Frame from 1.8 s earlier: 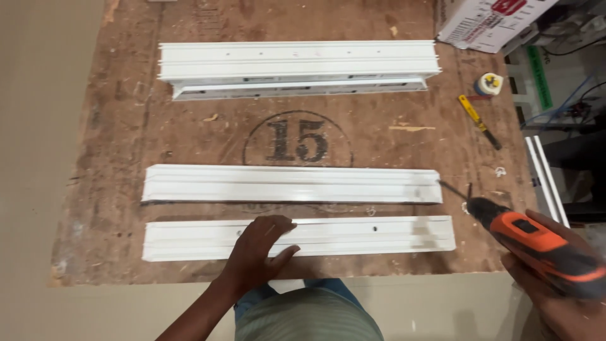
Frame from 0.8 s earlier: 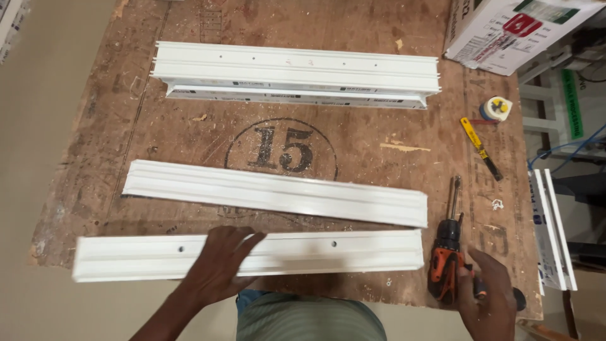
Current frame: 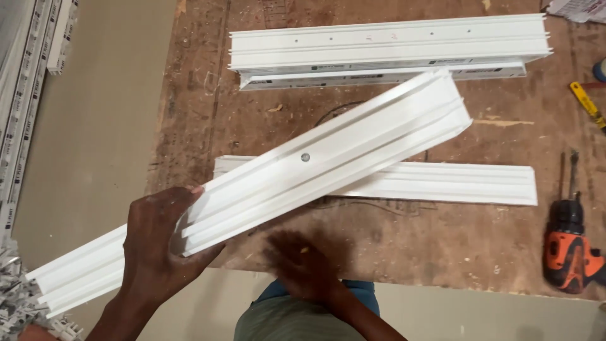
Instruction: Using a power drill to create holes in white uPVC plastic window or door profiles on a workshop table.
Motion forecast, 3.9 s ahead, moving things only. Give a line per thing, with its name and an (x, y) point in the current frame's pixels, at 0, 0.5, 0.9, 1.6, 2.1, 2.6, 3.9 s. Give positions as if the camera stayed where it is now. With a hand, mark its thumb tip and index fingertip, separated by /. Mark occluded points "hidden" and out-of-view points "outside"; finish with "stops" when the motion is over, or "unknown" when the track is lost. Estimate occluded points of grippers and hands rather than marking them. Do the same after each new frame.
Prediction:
white uPVC profile with blue lettering: (256, 189) (262, 197) (281, 220) (328, 219) (334, 214) (339, 211) (342, 209)
left hand: (222, 240)/(196, 187) (240, 233)/(224, 180) (279, 246)/(281, 199) (335, 241)/(344, 207) (362, 240)/(371, 186) (368, 239)/(373, 185) (374, 239)/(381, 186)
right hand: (287, 248)/(286, 233) (243, 282)/(240, 267) (374, 248)/(370, 239) (524, 244)/(541, 231) (503, 214)/(519, 202) (505, 213)/(514, 201) (525, 214)/(530, 197)

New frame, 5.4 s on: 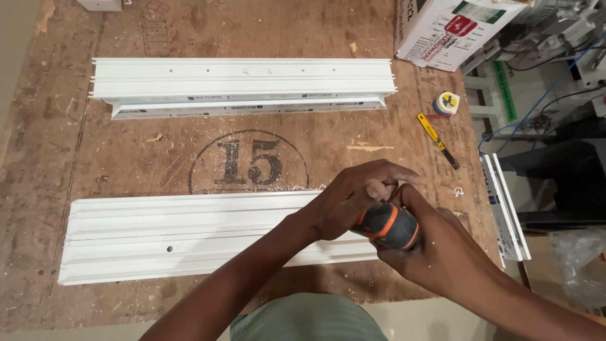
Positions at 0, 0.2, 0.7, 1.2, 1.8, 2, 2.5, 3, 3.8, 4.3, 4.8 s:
orange and black cordless drill: (388, 224) (384, 212) (379, 207) (378, 207) (377, 207) (376, 209) (374, 209) (366, 206) (363, 204) (360, 202) (366, 200)
left hand: (379, 198)/(411, 182) (367, 161)/(401, 176) (359, 152)/(362, 185) (358, 151)/(362, 186) (355, 153)/(363, 186) (350, 153)/(375, 172) (338, 153)/(369, 163) (328, 149)/(362, 160) (322, 150)/(355, 157) (324, 154)/(356, 161) (324, 152)/(364, 162)
right hand: (384, 252)/(394, 214) (374, 241)/(382, 197) (367, 234)/(379, 191) (368, 232)/(379, 190) (366, 231)/(377, 185) (369, 235)/(373, 179) (360, 236)/(365, 175) (358, 232)/(358, 170) (357, 228)/(353, 170) (357, 228)/(350, 169) (354, 237)/(356, 171)

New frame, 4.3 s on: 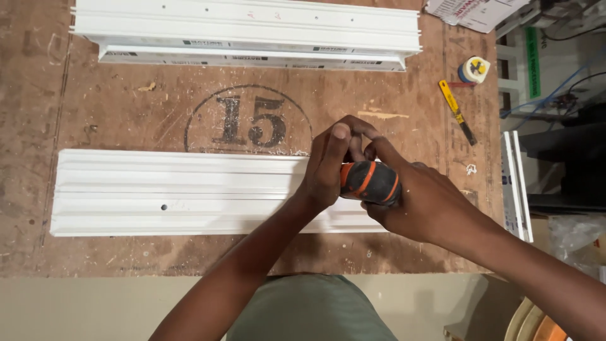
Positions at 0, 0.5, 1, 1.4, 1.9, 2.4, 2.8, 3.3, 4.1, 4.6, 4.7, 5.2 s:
orange and black cordless drill: (370, 182) (378, 186) (285, 197) (163, 189) (156, 187) (151, 186) (159, 188) (162, 184) (155, 186) stops
left hand: (341, 127)/(374, 138) (343, 126)/(384, 140) (234, 133)/(273, 165) (99, 129)/(172, 144) (92, 127)/(151, 166) (67, 130)/(143, 168) (87, 126)/(164, 136) (88, 124)/(156, 135) (75, 128)/(140, 140) (76, 129)/(138, 141) (75, 128)/(135, 139) (78, 135)/(137, 137)
right hand: (367, 210)/(366, 146) (365, 220)/(374, 149) (273, 232)/(286, 142) (153, 230)/(161, 155) (148, 222)/(154, 122) (150, 221)/(155, 127) (151, 223)/(163, 147) (163, 219)/(167, 146) (161, 220)/(164, 164) (166, 215)/(163, 158) (165, 216)/(160, 159) (161, 219)/(156, 160)

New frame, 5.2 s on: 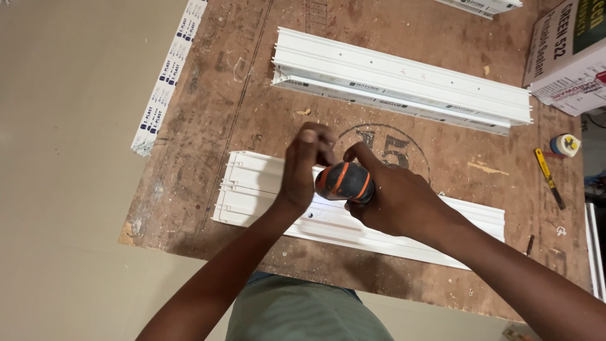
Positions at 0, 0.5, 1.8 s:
orange and black cordless drill: (346, 183) (353, 179) (605, 257)
left hand: (304, 133)/(328, 142) (296, 169)/(301, 173) (315, 181)/(314, 173)
right hand: (348, 212)/(348, 162) (349, 206)/(356, 161) (584, 276)/(602, 237)

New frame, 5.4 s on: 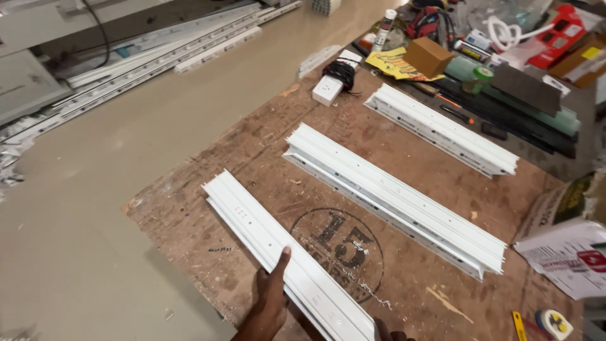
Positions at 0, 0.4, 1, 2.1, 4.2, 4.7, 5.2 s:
white uPVC profile with blue lettering: (292, 265) (300, 162) (391, 75) (290, 210) (426, 136) (430, 128) (438, 135)
white uPVC profile with blue lettering: (280, 277) (279, 180) (354, 54) (276, 224) (421, 152) (425, 141) (433, 149)
white uPVC profile with black lettering: (393, 194) (393, 194) (393, 194) (393, 194) (393, 194) (393, 194) (379, 200)
left hand: (287, 252)/(278, 264) (295, 157)/(284, 139) (336, 140)/(311, 90) (287, 209)/(281, 209) unknown

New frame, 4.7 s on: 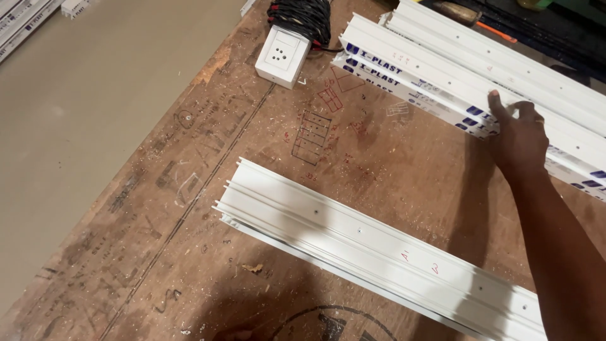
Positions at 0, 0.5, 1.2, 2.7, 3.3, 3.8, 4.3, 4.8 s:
white uPVC profile with blue lettering: (483, 102) (502, 129) stops
white uPVC profile with blue lettering: (469, 123) (487, 149) stops
white uPVC profile with black lettering: (383, 254) (396, 260) outside outside outside outside stops
white uPVC profile with black lettering: (371, 286) (384, 289) outside outside outside outside outside outside
right hand: (493, 137)/(490, 98) (404, 294)/(414, 218) outside/(322, 326) outside outside outside outside unknown

